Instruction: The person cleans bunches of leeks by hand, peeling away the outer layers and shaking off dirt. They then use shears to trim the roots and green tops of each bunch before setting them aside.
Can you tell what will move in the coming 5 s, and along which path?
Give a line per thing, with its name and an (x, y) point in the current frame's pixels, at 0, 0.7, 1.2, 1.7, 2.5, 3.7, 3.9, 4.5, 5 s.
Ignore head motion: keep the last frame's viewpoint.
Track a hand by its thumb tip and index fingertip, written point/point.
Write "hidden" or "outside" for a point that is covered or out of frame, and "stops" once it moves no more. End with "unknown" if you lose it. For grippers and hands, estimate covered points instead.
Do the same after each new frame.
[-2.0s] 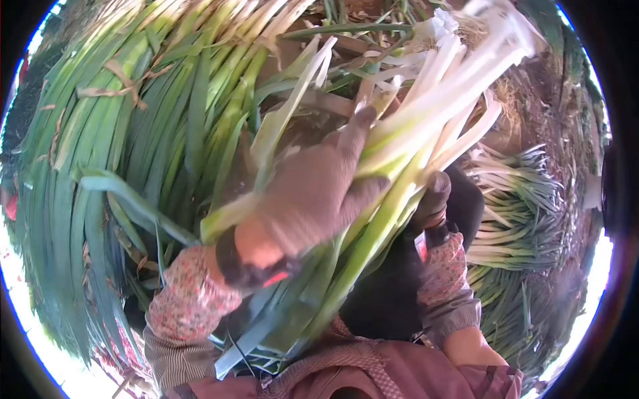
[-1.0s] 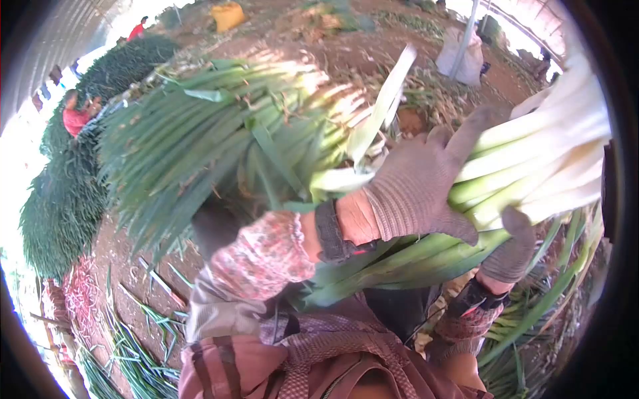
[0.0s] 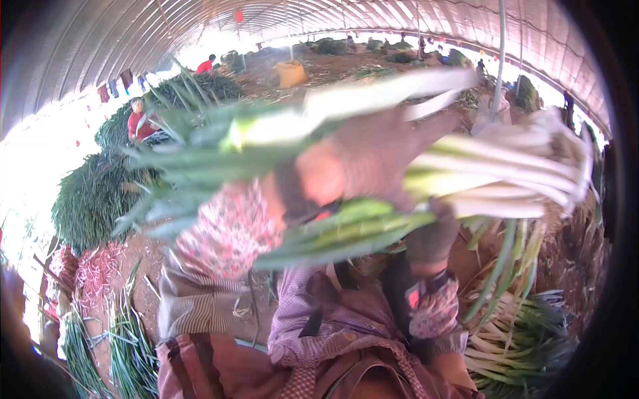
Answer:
bunch of peeled white-stemmed leeks: (384, 180) (403, 245) (399, 248) (394, 239) (384, 248) (385, 243) (386, 240) (394, 240) (397, 244)
left hand: (422, 201)/(444, 125) (390, 257)/(403, 210) (388, 259)/(397, 220) (389, 258)/(393, 218) (387, 262)/(388, 231) (385, 256)/(396, 221) stops
right hand: (421, 199)/(418, 187) (483, 227)/(482, 225) (465, 238)/(465, 235) (482, 232)/(489, 225) (398, 211)/(390, 200) (420, 218)/(417, 208) (440, 182)/(443, 182) (471, 193)/(478, 190) (482, 225)/(489, 225)

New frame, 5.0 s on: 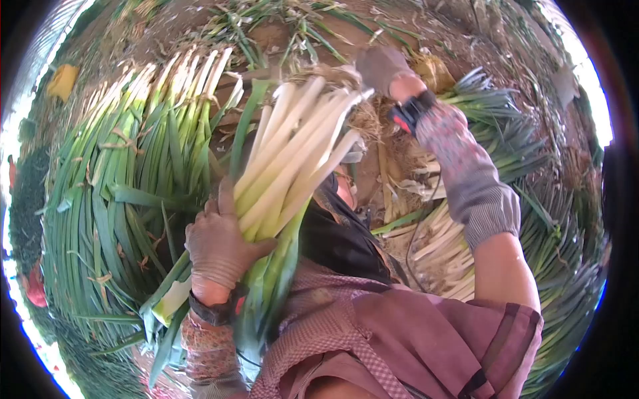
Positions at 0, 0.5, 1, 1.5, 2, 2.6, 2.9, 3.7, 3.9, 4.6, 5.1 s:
bunch of peeled white-stemmed leeks: (262, 214) (264, 220) (261, 214) (261, 208) (260, 199) (264, 211) (255, 219) (251, 223) (253, 203) (220, 236) (260, 231)
left hand: (268, 245)/(223, 182) (268, 243)/(222, 174) (272, 229)/(229, 166) (268, 225)/(236, 160) (267, 219)/(231, 159) (265, 233)/(230, 166) (259, 240)/(216, 171) (244, 237)/(206, 163) (251, 227)/(214, 153) (238, 265)/(169, 192) (281, 239)/(265, 169)
right hand: (358, 74)/(368, 68) (381, 133)/(371, 123) (333, 113)/(332, 105) (341, 128)/(347, 107) (320, 82)/(322, 78) (311, 99)/(311, 93) (343, 69)/(347, 62) (342, 135)/(324, 121) (329, 126)/(310, 96) (249, 100)/(223, 89) (448, 82)/(454, 61)

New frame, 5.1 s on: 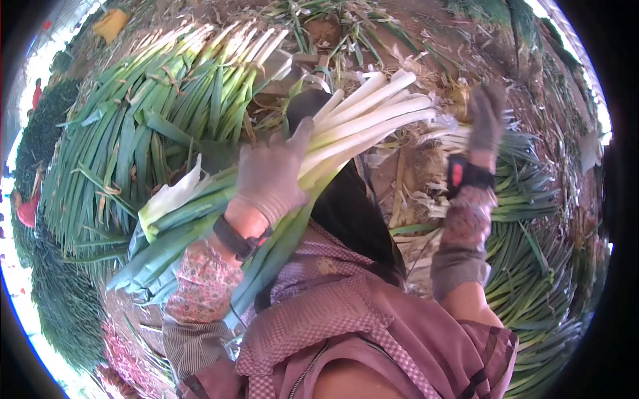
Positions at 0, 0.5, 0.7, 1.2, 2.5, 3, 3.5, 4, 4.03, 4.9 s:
bunch of peeled white-stemmed leeks: (285, 175) (258, 197) (246, 203) (267, 181) (328, 114) (333, 114) (332, 125) (329, 139) (325, 139) (361, 98)
left hand: (301, 189)/(306, 119) (277, 194)/(250, 138) (173, 208)/(136, 180) (160, 254)/(147, 236) (313, 131)/(305, 135) (320, 121)/(329, 112) (278, 116)/(306, 105) (291, 133)/(318, 124) (291, 134)/(319, 126) (335, 113)/(309, 80)
right hand: (473, 95)/(482, 80) (366, 137)/(337, 99) (373, 138)/(350, 100) (372, 136)/(341, 96) (421, 187)/(440, 144) (413, 181)/(435, 144) (412, 187)/(420, 142) (393, 209)/(419, 170) (393, 209)/(417, 167) (406, 254)/(433, 192)

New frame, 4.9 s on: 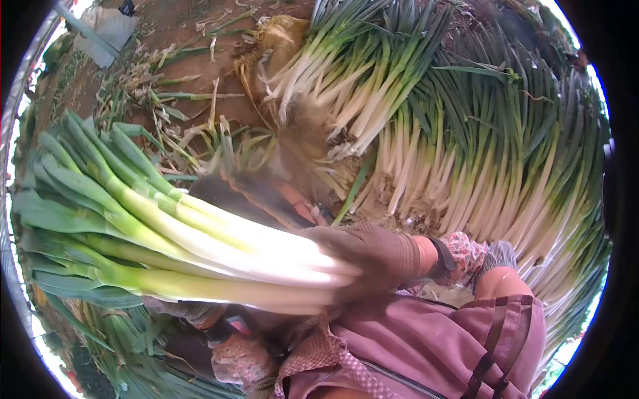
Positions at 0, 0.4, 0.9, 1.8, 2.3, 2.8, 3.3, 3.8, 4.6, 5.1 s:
bunch of peeled white-stemmed leeks: (170, 239) outside (371, 56) (347, 61) stops
left hand: (172, 285)/(138, 276) outside (238, 154)/(221, 138) (236, 160)/(222, 143) (223, 160)/(215, 149) (226, 177)/(212, 148) (224, 173)/(214, 146) (216, 177)/(212, 151) (223, 178)/(213, 147) (223, 177)/(208, 149)
right hand: (340, 308)/(304, 233) (371, 161)/(389, 74) (330, 100)/(344, 94) (325, 89)/(329, 81) (319, 96)/(320, 94) (326, 109)/(325, 106) (316, 94)/(328, 96) (308, 102)/(316, 104) (309, 110)/(316, 116) (289, 151)/(287, 144)

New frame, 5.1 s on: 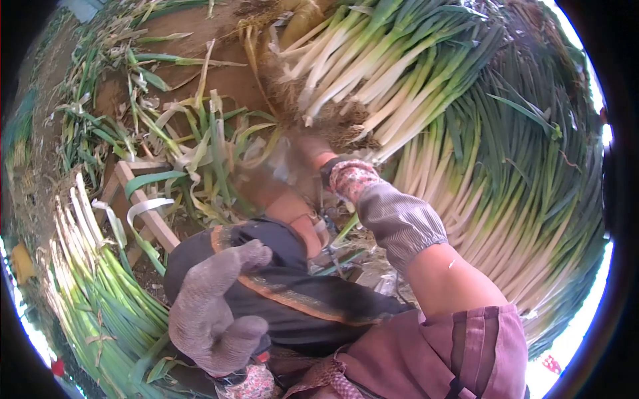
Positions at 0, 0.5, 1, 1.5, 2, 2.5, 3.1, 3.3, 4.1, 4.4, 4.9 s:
metal trimming tool with hose: hidden hidden hidden hidden hidden hidden hidden (366, 169) (212, 396) (188, 368) (188, 332)
loose green leek leaf: (346, 229) (346, 229) (346, 229) (386, 238) (286, 221) hidden hidden hidden hidden hidden hidden
left hand: (276, 330)/(224, 248) (266, 335)/(217, 248) (242, 360)/(188, 266) (160, 395)/(136, 359) (206, 332)/(190, 319) (206, 329)/(203, 320) (211, 345)/(202, 337) (210, 362)/(198, 355) outside/(202, 383) (187, 395)/(177, 392) (209, 365)/(193, 384)
right hand: (299, 146)/(297, 136) (294, 97)/(295, 84) (352, 222)/(354, 218) (347, 226)/(344, 217) (292, 225)/(285, 198) (332, 236)/(334, 220) (345, 221)/(350, 214) (373, 194)/(375, 185) outside/(222, 391) (217, 382)/(197, 363) (210, 350)/(199, 328)

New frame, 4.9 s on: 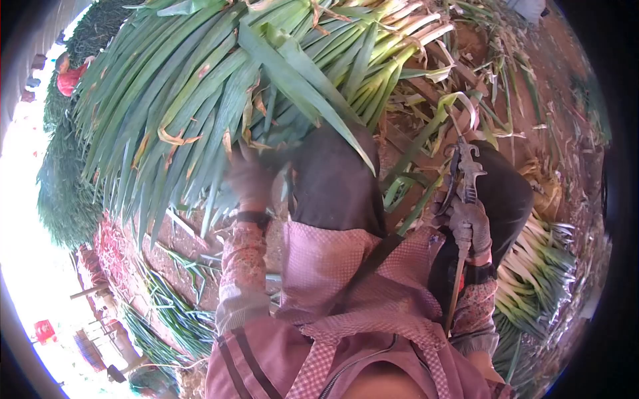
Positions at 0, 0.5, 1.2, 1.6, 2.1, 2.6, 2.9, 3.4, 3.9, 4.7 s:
metal trimming tool with hose: (465, 180) (455, 168) (466, 182) (473, 191) (463, 190) (454, 176) (454, 167) (444, 172) (446, 181) (462, 189)
bunch of unpeeled leeks: (344, 80) (344, 80) (356, 76) (352, 66) (381, 84) (418, 120) (403, 110) (360, 107) (375, 105) (372, 93)
single unpeeled leek: hidden hidden hidden hidden (466, 83) (523, 136) (499, 125) (499, 125) (476, 118) (467, 138)
left hand: (279, 163)/(236, 139) (274, 152)/(238, 133) (262, 138)/(240, 114) (255, 111)/(244, 52) (283, 236)/(263, 178) (326, 310)/(310, 270) (429, 137)/(415, 105) (326, 84)/(344, 80) (424, 138)/(416, 130) (413, 140)/(408, 130)
right hand: (461, 205)/(448, 184) (447, 197)/(439, 178) (459, 216)/(447, 188) (468, 218)/(454, 192) (447, 219)/(447, 192) (440, 205)/(450, 175) (441, 196)/(452, 173) (434, 203)/(441, 180) (434, 208)/(442, 183) (451, 220)/(460, 200)

